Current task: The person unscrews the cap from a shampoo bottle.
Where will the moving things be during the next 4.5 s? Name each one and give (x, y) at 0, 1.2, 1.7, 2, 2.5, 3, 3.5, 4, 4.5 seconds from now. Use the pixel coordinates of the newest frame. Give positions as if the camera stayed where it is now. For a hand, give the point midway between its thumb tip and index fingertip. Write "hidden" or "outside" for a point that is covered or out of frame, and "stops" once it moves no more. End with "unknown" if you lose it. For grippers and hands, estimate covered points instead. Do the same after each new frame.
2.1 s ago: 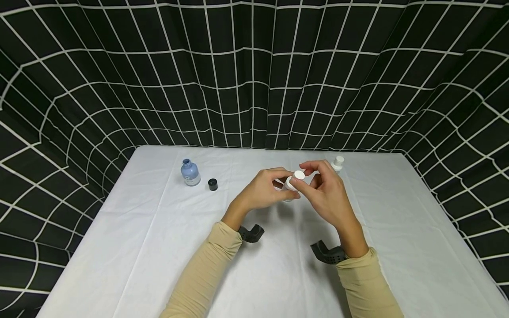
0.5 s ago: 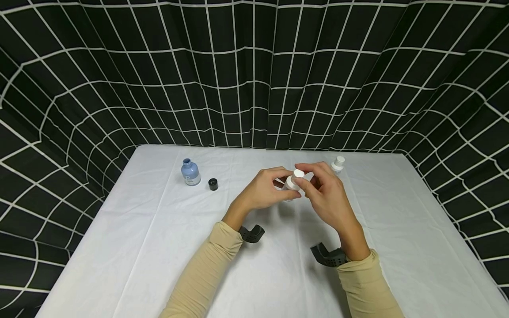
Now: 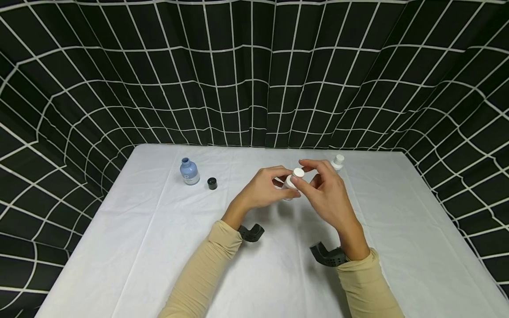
small white bottle: (290, 182) (282, 172) (266, 161) (251, 150) (248, 150) (249, 155) (249, 156) stops
white bottle cap: (298, 173) (300, 174) (293, 172) (278, 162) (269, 159) (268, 164) (267, 167) stops
left hand: (305, 187) (295, 174) (279, 158) (263, 147) (257, 147) (258, 152) (258, 153) (260, 147) (269, 138)
right hand: (300, 172) (305, 173) (295, 170) (282, 162) (272, 160) (271, 166) (271, 169) (277, 166) (312, 147)

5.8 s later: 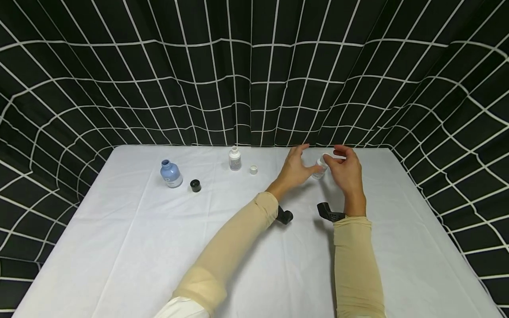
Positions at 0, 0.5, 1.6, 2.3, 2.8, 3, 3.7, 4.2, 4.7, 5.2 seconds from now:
small white bottle: (320, 168) (319, 169) (309, 162) (297, 164) (285, 165) (282, 164) (276, 164) stops
white bottle cap: (325, 157) (326, 156) (315, 152) (303, 153) (290, 153) (287, 153) (289, 153) (290, 154) (287, 156) (285, 156)
left hand: (320, 155) (327, 167) (322, 163) (311, 165) (299, 165) (296, 164) (293, 162) (295, 164) (292, 167) (291, 167)
right hand: (336, 149) (330, 152) (317, 152) (306, 153) (295, 153) (291, 152) (290, 153) (290, 155) (288, 157) (286, 158)

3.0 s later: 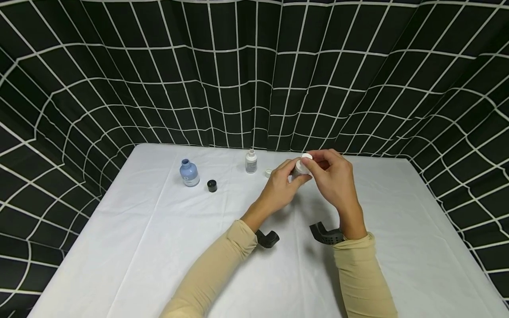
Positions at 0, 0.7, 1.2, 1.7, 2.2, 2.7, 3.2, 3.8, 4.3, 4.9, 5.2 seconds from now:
right hand: (311, 157) (309, 158) (310, 160) (308, 162) (306, 163) stops

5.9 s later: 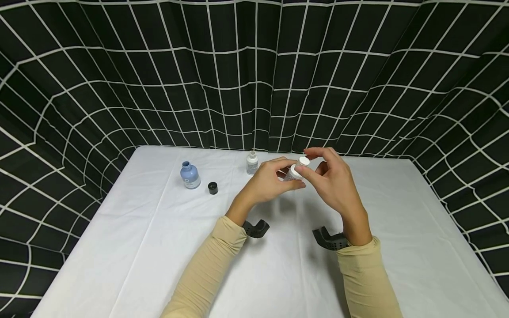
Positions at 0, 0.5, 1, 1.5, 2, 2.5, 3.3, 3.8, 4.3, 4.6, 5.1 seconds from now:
small white bottle: (294, 172) (294, 173) (292, 172) (293, 174) (292, 174) (292, 173) (293, 173) (292, 173) (294, 174) (293, 172) (291, 162)
white bottle cap: (304, 162) (304, 162) (304, 162) (305, 163) (305, 162) (305, 163) (305, 162) (304, 162) (307, 163) (315, 158) (324, 154)
left hand: (310, 175) (309, 175) (308, 175) (308, 176) (308, 175) (307, 176) (308, 175) (308, 175) (309, 176) (308, 175) (302, 162)
right hand: (305, 160) (304, 163) (306, 161) (306, 163) (306, 160) (307, 163) (307, 163) (305, 161) (304, 164) (313, 157) (329, 153)

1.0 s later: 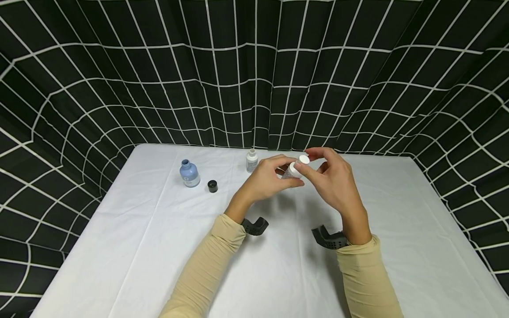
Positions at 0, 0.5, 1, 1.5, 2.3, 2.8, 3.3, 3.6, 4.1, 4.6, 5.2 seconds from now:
small white bottle: (293, 170) (293, 172) (292, 172) (293, 171) (293, 171) (292, 171) (294, 172) (294, 171) (292, 160) (309, 157) (313, 164)
white bottle cap: (304, 160) (305, 161) (305, 161) (305, 162) (305, 160) (304, 160) (307, 161) (316, 156) (325, 153) (327, 161) (329, 176)
left hand: (308, 173) (309, 174) (309, 174) (308, 174) (309, 174) (308, 173) (310, 175) (308, 173) (303, 161) (321, 156) (322, 163)
right hand: (306, 159) (307, 162) (307, 158) (307, 161) (307, 161) (305, 159) (305, 162) (314, 155) (329, 151) (330, 160) (331, 176)

